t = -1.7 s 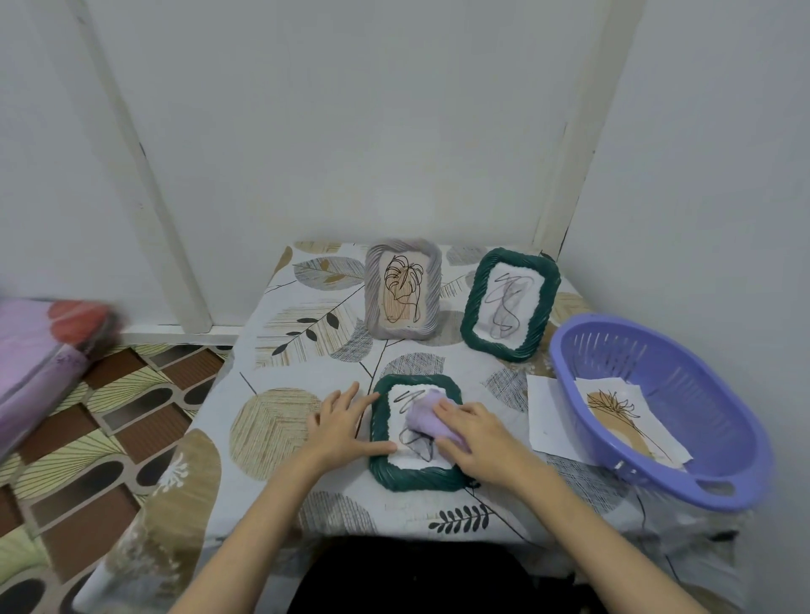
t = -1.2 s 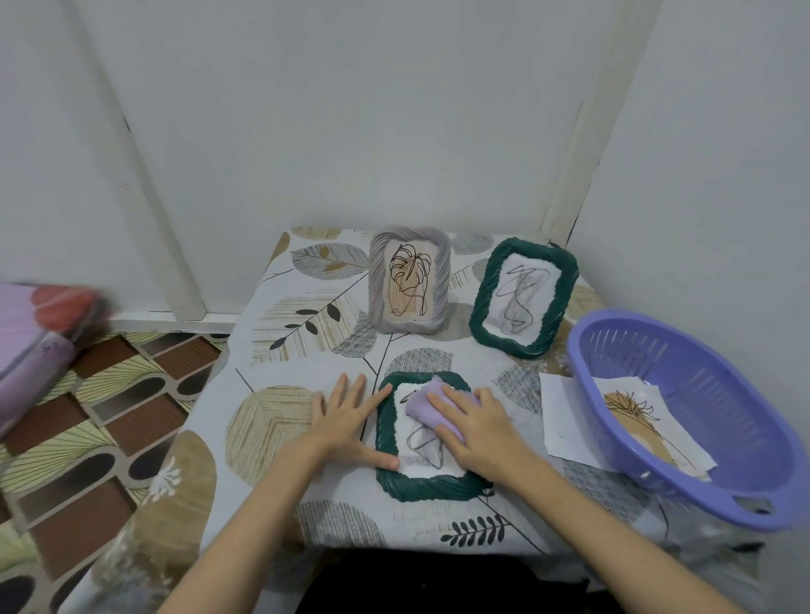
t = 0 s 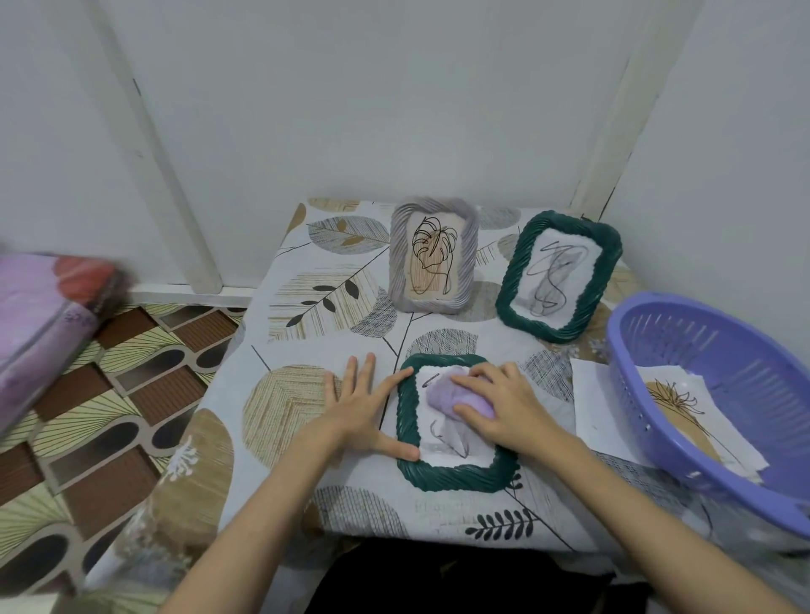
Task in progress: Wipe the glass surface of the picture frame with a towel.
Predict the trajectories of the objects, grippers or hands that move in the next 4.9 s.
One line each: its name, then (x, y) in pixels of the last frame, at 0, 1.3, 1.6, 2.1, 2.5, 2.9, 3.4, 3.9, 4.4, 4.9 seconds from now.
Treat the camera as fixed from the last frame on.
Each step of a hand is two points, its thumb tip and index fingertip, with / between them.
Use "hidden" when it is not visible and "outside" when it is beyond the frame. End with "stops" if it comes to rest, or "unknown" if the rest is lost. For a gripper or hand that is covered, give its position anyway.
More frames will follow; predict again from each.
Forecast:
purple towel: (456, 396) (428, 377) (461, 429) (474, 425) (482, 441) (444, 438) (423, 423) (424, 390) (467, 396) (448, 449)
right hand: (459, 402)/(451, 370) (427, 373)/(424, 362) (468, 434)/(460, 427) (479, 427)/(471, 423) (490, 442)/(482, 440) (454, 444)/(445, 432) (432, 422)/(421, 406) (428, 389)/(419, 371) (484, 408)/(478, 394) (462, 452)/(449, 438)

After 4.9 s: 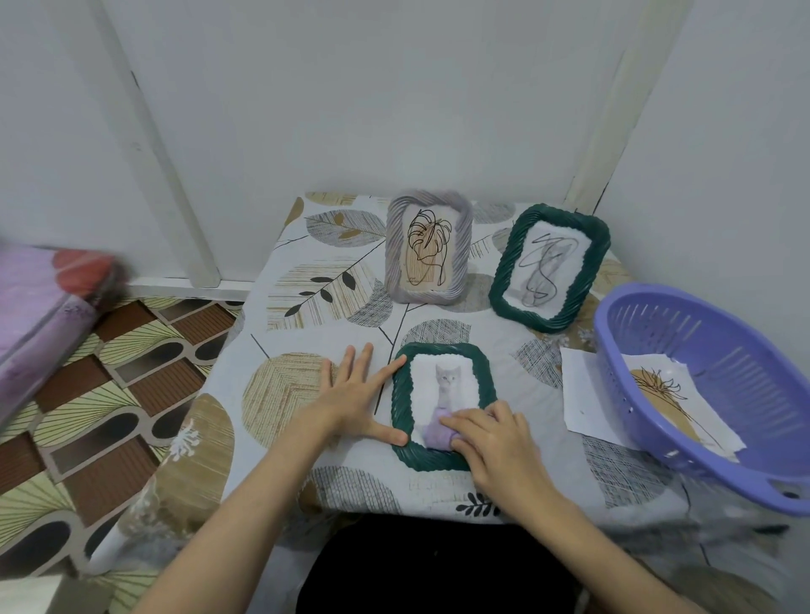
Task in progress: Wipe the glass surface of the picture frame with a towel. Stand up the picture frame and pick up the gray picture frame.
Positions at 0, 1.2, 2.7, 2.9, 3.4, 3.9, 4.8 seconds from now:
purple towel: (440, 429) (481, 377) (292, 394) stops
green picture frame with cat picture: (445, 406) (445, 406) (447, 403) (450, 397) (455, 352) (438, 356) (315, 251)
left hand: (406, 443)/(403, 354) (454, 338)/(475, 340) (432, 423)/(416, 365) (431, 407)/(409, 343) (419, 340)/(405, 278) (408, 345)/(396, 273) (290, 255)/(267, 197)
right hand: (454, 434)/(442, 421) (484, 346)/(477, 338) (483, 422)/(495, 365) (490, 415)/(519, 355) (496, 373)/(543, 294) (484, 328)/(497, 247) (343, 227)/(322, 188)

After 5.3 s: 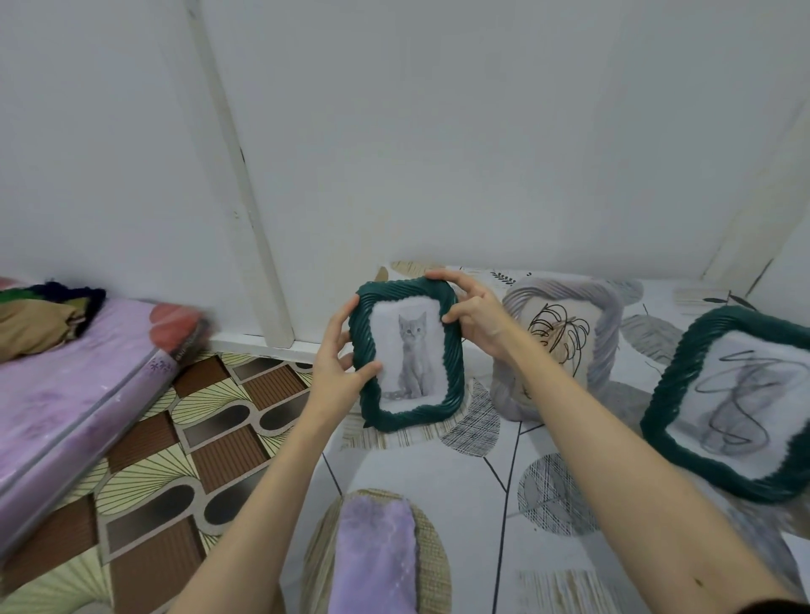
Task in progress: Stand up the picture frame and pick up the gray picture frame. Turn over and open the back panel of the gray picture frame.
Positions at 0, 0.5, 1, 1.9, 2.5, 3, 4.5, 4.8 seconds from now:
gray picture frame: (559, 348) (559, 348) (560, 361) (628, 573) outside outside outside outside
brown cardboard back panel: hidden hidden hidden (634, 555) outside outside outside outside
drawing paper with monstera leaf: (559, 344) (559, 344) (560, 361) hidden hidden hidden hidden hidden
left hand: (382, 362)/(362, 295) (405, 338)/(387, 284) (525, 384)/(507, 308) (636, 550)/(595, 429) outside/(542, 508) outside/(568, 582) outside (543, 539)/(533, 501)
right hand: (448, 325)/(424, 279) (543, 326)/(540, 282) (598, 398)/(630, 336) outside outside/(695, 612) outside outside (717, 600)/(693, 548)

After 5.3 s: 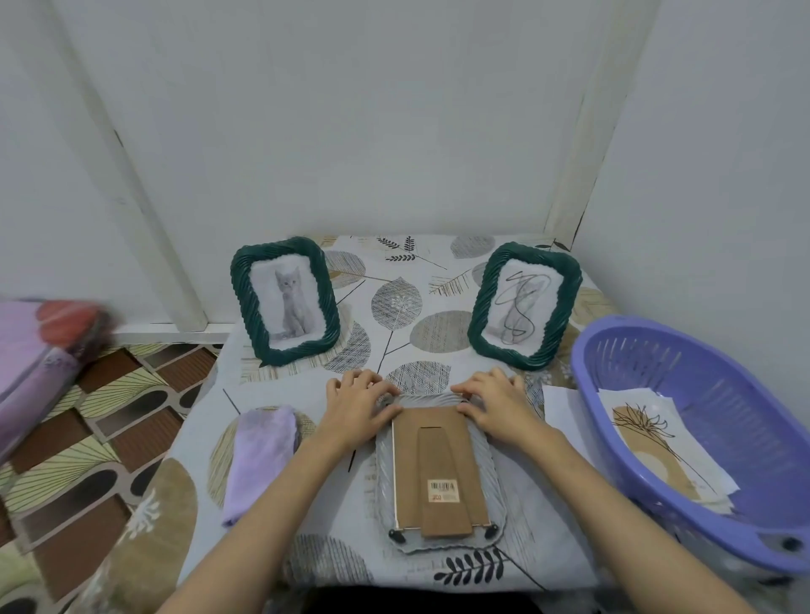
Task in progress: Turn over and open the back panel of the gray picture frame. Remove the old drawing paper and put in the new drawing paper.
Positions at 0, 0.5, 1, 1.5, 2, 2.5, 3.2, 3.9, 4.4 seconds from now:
brown cardboard back panel: (438, 470) (438, 470) (432, 473) (428, 470) (432, 460) (508, 440) (503, 467) stops
drawing paper with monstera leaf: hidden hidden hidden hidden hidden (416, 463) (400, 464) (398, 462) (416, 433)
left hand: (404, 404)/(400, 390) (405, 396)/(398, 394) (374, 410)/(372, 402) (373, 432)/(387, 409) (386, 434)/(394, 408) (360, 453)/(374, 412) (384, 463)/(367, 410) (396, 466)/(377, 405) (401, 414)/(409, 393)
right hand: (452, 397)/(448, 381) (454, 393)/(449, 388) (416, 415)/(456, 402) (412, 458)/(455, 444) (418, 446)/(455, 440) (491, 429)/(527, 427) (397, 491)/(413, 431) (391, 505)/(408, 470) (569, 443)/(570, 407)

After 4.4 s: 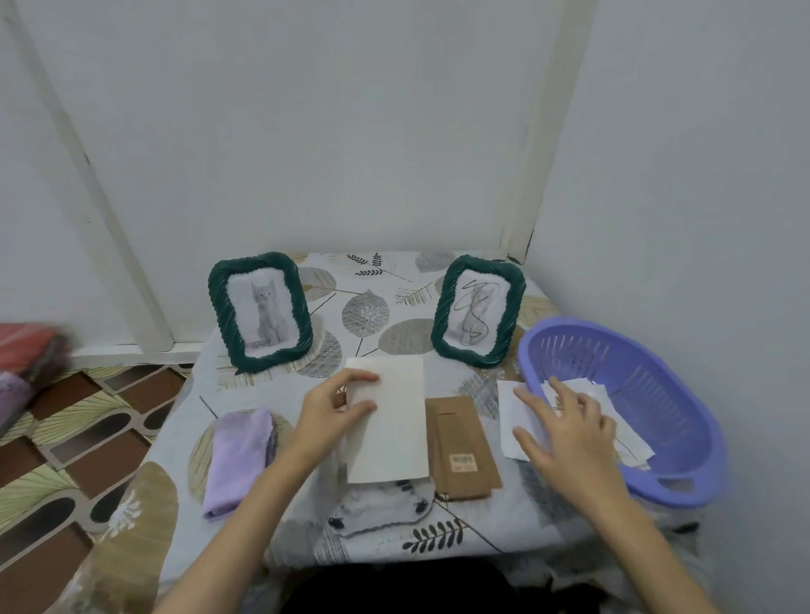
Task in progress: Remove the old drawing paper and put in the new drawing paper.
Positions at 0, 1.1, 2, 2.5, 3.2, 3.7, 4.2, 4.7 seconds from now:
drawing paper with monstera leaf: (386, 419) (542, 422) (525, 427) stops
drawing paper with spiky plant: (605, 418) (605, 418) (599, 419) (606, 418) (496, 386) (367, 409) (364, 422) (371, 452)
purple plastic basket: (623, 409) (650, 397) (626, 411) (618, 410) (627, 411) stops
left hand: (373, 404)/(379, 383) (524, 429)/(522, 400) (554, 395)/(536, 348) (546, 389)/(526, 352) (483, 378)/(476, 350) (369, 406)/(354, 367) (347, 428)/(346, 393) (352, 475)/(350, 423)
right hand: (516, 419)/(517, 390) (597, 406)/(583, 373) (600, 442)/(624, 390) (642, 406)/(638, 412) (515, 395)/(506, 383) (385, 432)/(383, 414) (397, 446)/(392, 415) (406, 472)/(391, 445)

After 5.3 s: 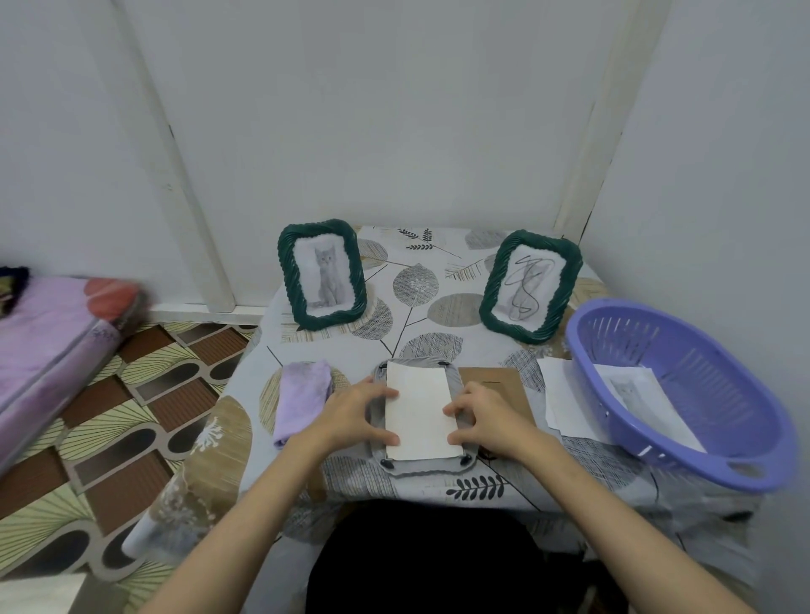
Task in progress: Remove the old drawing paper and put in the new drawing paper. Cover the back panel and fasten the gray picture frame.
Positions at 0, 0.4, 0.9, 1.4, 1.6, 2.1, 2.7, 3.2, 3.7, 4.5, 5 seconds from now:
brown cardboard back panel: (499, 403) (499, 403) (494, 410) (496, 407) (505, 395) (445, 407) (421, 415) stops
left hand: (402, 442)/(397, 393) (401, 441)/(398, 395) (406, 448)/(395, 386) (402, 447)/(394, 387) (405, 453)/(394, 388) (402, 447)/(394, 384) (398, 448)/(385, 383) (385, 423)/(383, 382) (383, 418)/(387, 379) (395, 441)/(392, 383) (416, 422)/(402, 373)
right hand: (446, 437)/(442, 409) (434, 422)/(433, 394) (466, 391)/(469, 368) (484, 404)/(513, 396) (497, 388)/(522, 381) (433, 398)/(445, 375) (408, 406)/(424, 383) (402, 400)/(421, 382) (400, 401)/(420, 381) (399, 404)/(420, 385) (453, 443)/(434, 398)

